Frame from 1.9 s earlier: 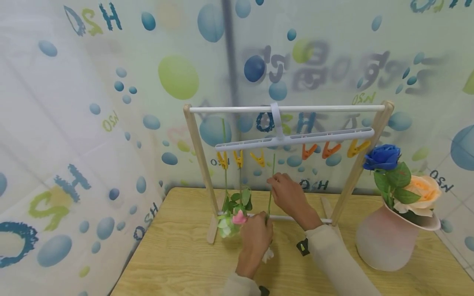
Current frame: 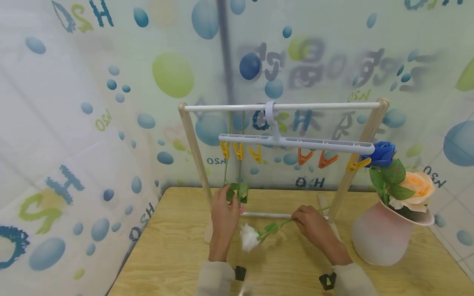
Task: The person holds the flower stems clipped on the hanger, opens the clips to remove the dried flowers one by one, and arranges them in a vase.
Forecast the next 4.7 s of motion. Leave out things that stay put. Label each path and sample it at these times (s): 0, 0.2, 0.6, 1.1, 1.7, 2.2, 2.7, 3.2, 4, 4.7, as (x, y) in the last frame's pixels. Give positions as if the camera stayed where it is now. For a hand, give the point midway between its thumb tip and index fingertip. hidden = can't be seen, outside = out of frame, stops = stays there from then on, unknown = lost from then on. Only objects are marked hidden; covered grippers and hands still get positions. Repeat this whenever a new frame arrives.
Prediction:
white rose: (261, 235) (261, 230) (265, 214) (269, 186) (350, 123) (453, 82) (424, 115) (410, 143) (397, 174) (398, 175)
pink rose: (241, 196) (241, 196) (241, 196) (248, 207) (248, 206) (248, 209) (250, 210) (253, 209) (253, 211) (250, 219)
left hand: (229, 191) (231, 190) (234, 189) (242, 192) (243, 197) (243, 199) (242, 200) (242, 202) stops
right hand: (289, 221) (292, 219) (297, 210) (304, 199) (366, 175) (439, 158) (420, 177) (411, 194) (411, 193) (282, 172)

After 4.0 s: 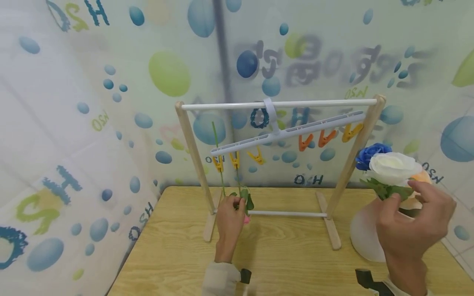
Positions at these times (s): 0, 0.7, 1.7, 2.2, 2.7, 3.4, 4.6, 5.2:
pink rose: (247, 210) (248, 212) (250, 217) (251, 220) (250, 216) (250, 214) (267, 175) (321, 138)
light green rose: (224, 189) (224, 189) (224, 189) (224, 189) (224, 189) (224, 189) (231, 198) (225, 195)
left hand: (240, 202) (241, 204) (243, 207) (244, 210) (244, 214) (248, 218) (228, 192) (222, 189)
right hand: (407, 189) (279, 170) (230, 163) (234, 162) (232, 164) (266, 218) (291, 202) (342, 175)

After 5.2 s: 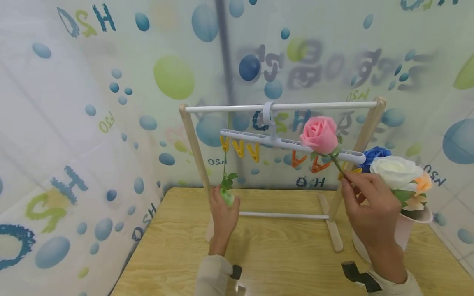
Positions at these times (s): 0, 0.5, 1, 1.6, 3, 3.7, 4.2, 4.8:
pink rose: (321, 140) (363, 118) (392, 123) (424, 149) (432, 188) stops
light green rose: (227, 194) (229, 195) (228, 191) (231, 192) (238, 213) (242, 219) (247, 227) (247, 231)
yellow clip: (224, 144) (224, 144) (224, 144) (224, 144) (224, 144) (224, 144) (224, 144) (221, 173)
left hand: (224, 191) (225, 191) (224, 189) (225, 188) (231, 205) (234, 209) (236, 213) (236, 215)
right hand: (342, 176) (388, 156) (398, 167) (404, 188) (427, 199) (265, 181) (224, 178) (218, 174)

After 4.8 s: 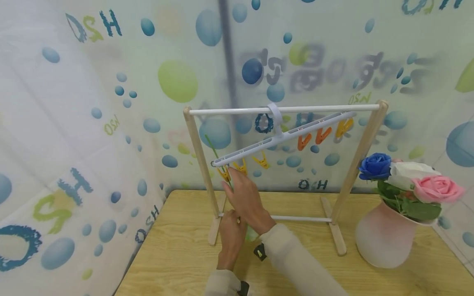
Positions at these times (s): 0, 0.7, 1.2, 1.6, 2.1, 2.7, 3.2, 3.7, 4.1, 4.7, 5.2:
light green rose: (250, 234) (250, 237) (247, 239) (238, 218) (236, 212) (238, 206) (233, 204) (251, 188) (297, 159) (427, 86) (461, 69)
yellow clip: (224, 174) (227, 175) (221, 173) (212, 174) stops
left hand: (239, 217) (242, 220) (238, 222) (232, 217) (229, 212) (233, 207) (215, 203) (203, 197) (209, 196) stops
right hand: (221, 176) (220, 175) (221, 177) (235, 189) (256, 207) (264, 212) (275, 216) (295, 214) (335, 200) (418, 166) (435, 152)

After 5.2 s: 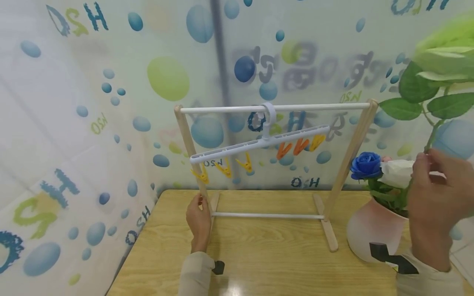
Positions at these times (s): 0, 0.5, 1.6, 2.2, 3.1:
light green rose: (449, 70) (396, 131) (399, 152) (417, 160) (400, 170)
right hand: (423, 151) (397, 190) (387, 201) (392, 199) (382, 206)

